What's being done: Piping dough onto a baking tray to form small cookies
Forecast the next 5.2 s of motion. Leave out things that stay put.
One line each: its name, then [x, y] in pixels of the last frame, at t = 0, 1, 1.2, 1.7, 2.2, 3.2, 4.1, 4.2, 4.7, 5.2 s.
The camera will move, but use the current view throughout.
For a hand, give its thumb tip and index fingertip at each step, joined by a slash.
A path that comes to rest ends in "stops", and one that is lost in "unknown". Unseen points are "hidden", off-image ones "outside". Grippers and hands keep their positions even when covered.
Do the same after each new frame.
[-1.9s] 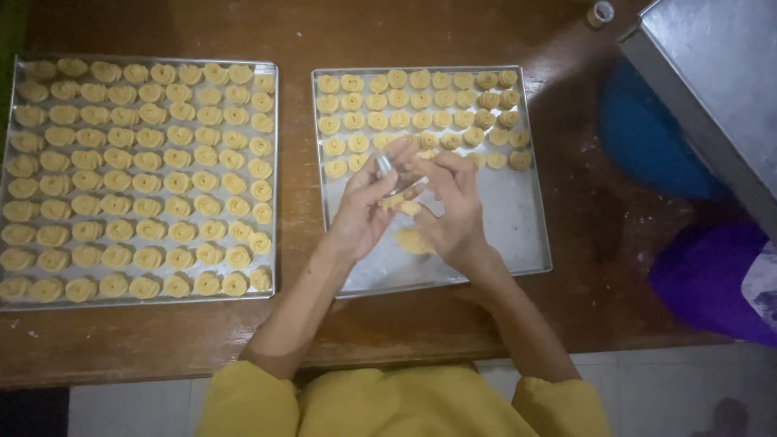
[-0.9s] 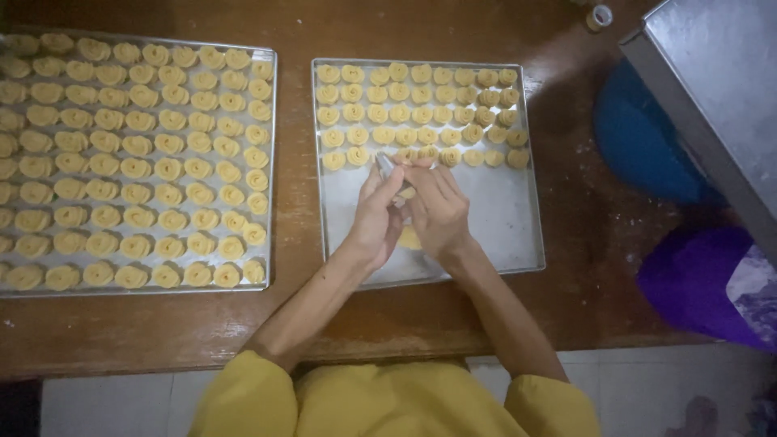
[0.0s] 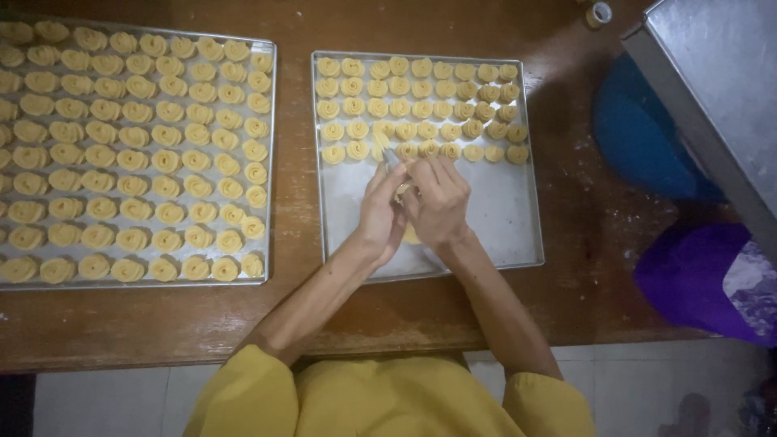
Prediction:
metal piping nozzle: [395, 164] [410, 168] [439, 173] [439, 188] [442, 201] [447, 177] [444, 177] stops
piped dough cookie: [380, 142] [387, 149] [397, 147] [393, 159] [400, 191] [342, 162] [338, 179] stops
left hand: [399, 166]/[414, 156] [410, 165]/[426, 157] [383, 155]/[418, 155] [369, 147]/[391, 144] [403, 172]/[407, 176] [334, 158]/[341, 148] [326, 171]/[341, 153] [326, 174]/[350, 156] [329, 183]/[350, 158] [424, 239]/[430, 220]
right hand: [412, 182]/[411, 173] [426, 175]/[425, 162] [442, 169]/[446, 160] [434, 184]/[442, 175] [433, 199]/[443, 193] [454, 178]/[459, 172] [449, 180]/[454, 174] [449, 181]/[453, 173] [443, 178]/[452, 172] [442, 176]/[451, 171]

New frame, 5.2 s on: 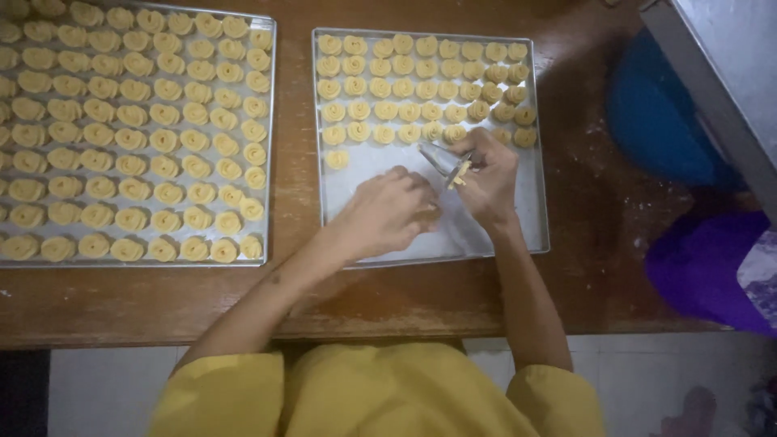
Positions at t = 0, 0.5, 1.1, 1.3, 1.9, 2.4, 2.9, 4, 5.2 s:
metal piping nozzle: [443, 161] [419, 157] [409, 152] [407, 153] [410, 158] [383, 142] [366, 139] [393, 143] [385, 141]
lump of yellow dough: [426, 216] [426, 216] [426, 216] [426, 216] [426, 216] [426, 216] [413, 212] [409, 171] [400, 166]
left hand: [426, 224]/[433, 205] [412, 160]/[424, 147] [416, 152]/[422, 146] [412, 158]/[418, 148] [424, 191]/[420, 150] [401, 166]/[395, 136] [339, 115]/[382, 118] [399, 143]/[413, 129] [393, 139]/[401, 128]
right hand: [446, 159]/[456, 155] [422, 155]/[433, 134] [432, 160]/[427, 136] [426, 165]/[420, 132] [415, 182]/[431, 121] [416, 191]/[421, 135] [423, 224]/[401, 199] [409, 168]/[408, 142] [401, 160]/[394, 133]

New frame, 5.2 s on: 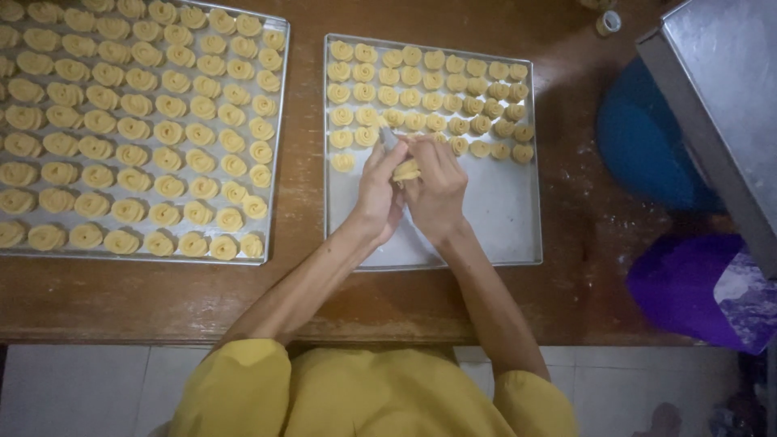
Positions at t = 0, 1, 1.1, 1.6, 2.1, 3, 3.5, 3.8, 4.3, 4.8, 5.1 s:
metal piping nozzle: [392, 146] [402, 145] [405, 146] [440, 171] [447, 198] [465, 172] [463, 173] stops
lump of yellow dough: [407, 171] [412, 172] [416, 173] [455, 187] [470, 202] [480, 191] [478, 190] stops
piped dough cookie: hidden [389, 124] [390, 125] [401, 140] [405, 164] [402, 180] [374, 156] stops
left hand: [400, 144]/[407, 134] [407, 149]/[417, 142] [412, 146]/[420, 139] [378, 133]/[410, 135] [389, 147]/[403, 136] [401, 176]/[402, 173] [371, 151]/[376, 147] [372, 160]/[380, 153] [364, 157]/[386, 139] [353, 160]/[385, 139] [437, 172]/[441, 144]
right hand: [407, 165]/[403, 138] [411, 153]/[418, 153] [414, 154]/[422, 154] [433, 174]/[452, 161] [443, 194]/[450, 187] [464, 171]/[469, 165] [467, 171]/[472, 165] [465, 173]/[471, 167] [467, 173]/[470, 167] [462, 170]/[467, 168] [459, 169]/[470, 159]

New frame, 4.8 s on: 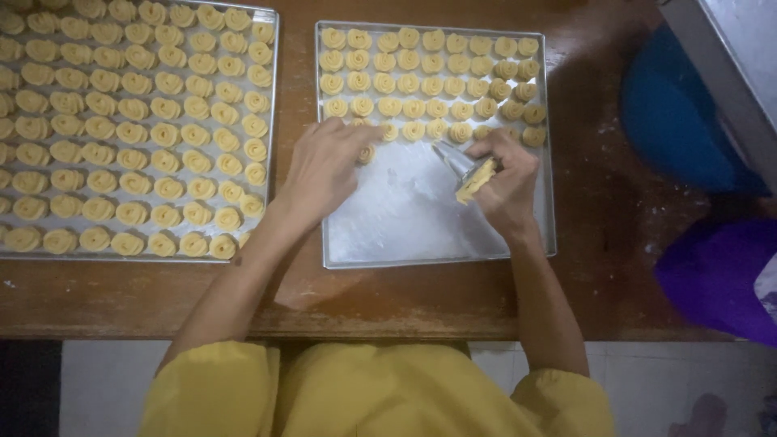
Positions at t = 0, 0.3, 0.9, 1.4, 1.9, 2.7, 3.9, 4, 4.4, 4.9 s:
metal piping nozzle: [460, 163] [458, 159] [427, 159] [404, 151] [404, 148] [385, 142] [405, 145] stops
lump of yellow dough: [476, 181] [473, 179] [443, 188] [424, 161] [427, 159] [394, 171] [421, 172] [422, 174] [423, 172] [417, 176]
left hand: [347, 155]/[379, 131] [434, 163]/[438, 133] [438, 160]/[441, 147] [382, 129]/[402, 133] [433, 171]/[419, 136] [389, 130]/[407, 123] [412, 139]/[431, 135] [413, 143]/[433, 136] [411, 140]/[427, 139] [407, 145]/[426, 143]
right hand: [463, 160]/[468, 157] [458, 159]/[469, 148] [440, 166]/[435, 136] [434, 179]/[436, 135] [424, 186]/[427, 130] [402, 186]/[395, 170] [430, 160]/[423, 142] [426, 161]/[420, 145] [422, 162]/[419, 144] [424, 170]/[418, 147]

